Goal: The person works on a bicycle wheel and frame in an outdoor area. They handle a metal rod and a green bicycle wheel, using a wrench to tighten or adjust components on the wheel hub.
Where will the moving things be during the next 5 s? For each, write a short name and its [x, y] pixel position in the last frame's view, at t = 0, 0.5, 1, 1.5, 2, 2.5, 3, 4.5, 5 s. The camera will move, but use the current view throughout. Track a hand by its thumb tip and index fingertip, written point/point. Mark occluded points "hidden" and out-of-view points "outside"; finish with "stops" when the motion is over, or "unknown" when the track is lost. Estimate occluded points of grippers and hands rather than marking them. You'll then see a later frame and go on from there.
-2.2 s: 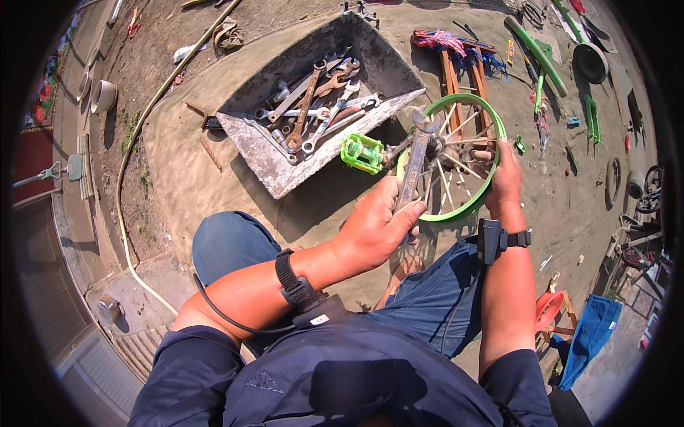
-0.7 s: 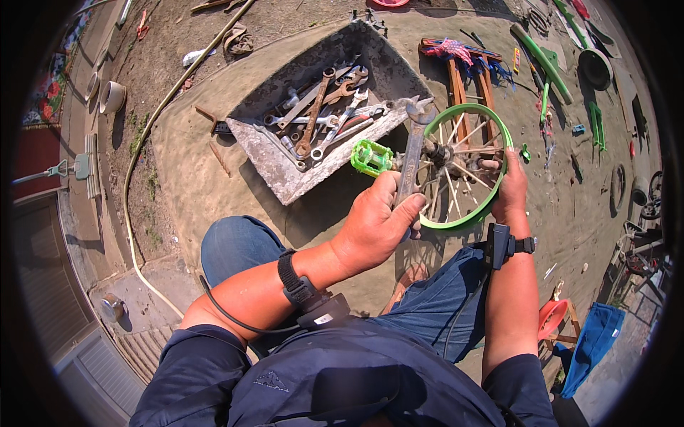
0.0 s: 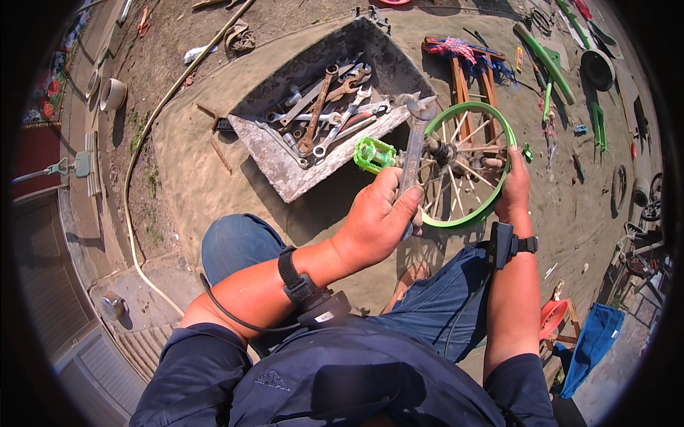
large silver open-end wrench: [414, 158] [409, 161] [401, 155] [401, 156] [401, 157] [403, 159] [407, 162] hidden [267, 130]
left hand: [419, 192]/[415, 192] [403, 188]/[418, 183] [396, 183]/[414, 172] [396, 185]/[414, 175] [394, 188]/[413, 176] [398, 186]/[414, 179] [403, 190]/[417, 180] [314, 155]/[313, 149] [316, 145]/[305, 138]

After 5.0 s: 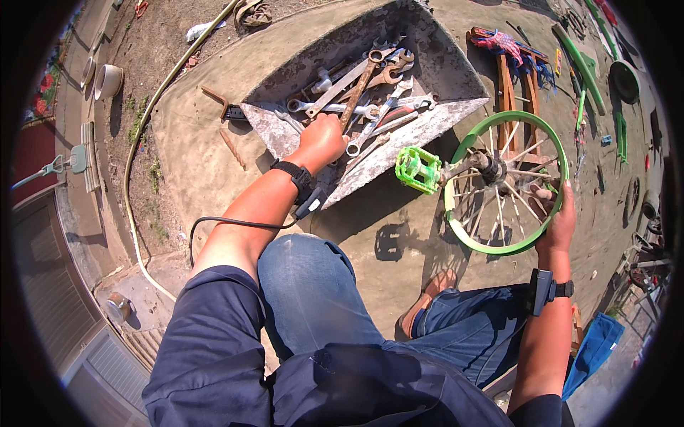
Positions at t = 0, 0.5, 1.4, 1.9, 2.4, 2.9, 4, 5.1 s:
long rusty ring wrench: [357, 94] [394, 127] [389, 103] stops
flat metal bar: [340, 86] [340, 86] [340, 86] [340, 86] [358, 80] [399, 108] stops
silver combination wrench: [333, 108] [333, 108] [332, 127] [366, 135] stops
white water tap: [323, 81] [323, 81] [323, 81] [323, 81] [323, 81] [329, 86] [371, 103] [371, 103]
left hand: [346, 139]/[333, 130] [361, 152]/[353, 137] [336, 129]/[339, 125] [363, 147]/[363, 140] [336, 115]/[329, 104] [334, 98]/[322, 81] [317, 107]/[313, 97] [339, 92]/[332, 90]

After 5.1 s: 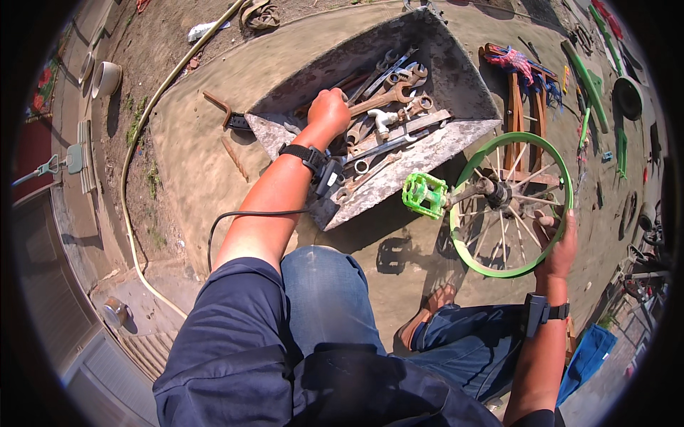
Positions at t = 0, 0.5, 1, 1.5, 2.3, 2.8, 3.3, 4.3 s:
thin rusty open-end wrench: [344, 90] [338, 90] [389, 75] [419, 252] [423, 227] [423, 219] [423, 207] [423, 200]
left hand: [347, 104]/[340, 101] [321, 89]/[319, 83] [211, 28]/outside [433, 257]/[429, 262] [430, 228]/[428, 230] [430, 219]/[428, 221] [426, 206]/[428, 207] [428, 200]/[429, 197]
right hand: [570, 213]/[556, 205] [567, 208]/[553, 204] [559, 199]/[544, 198] stops

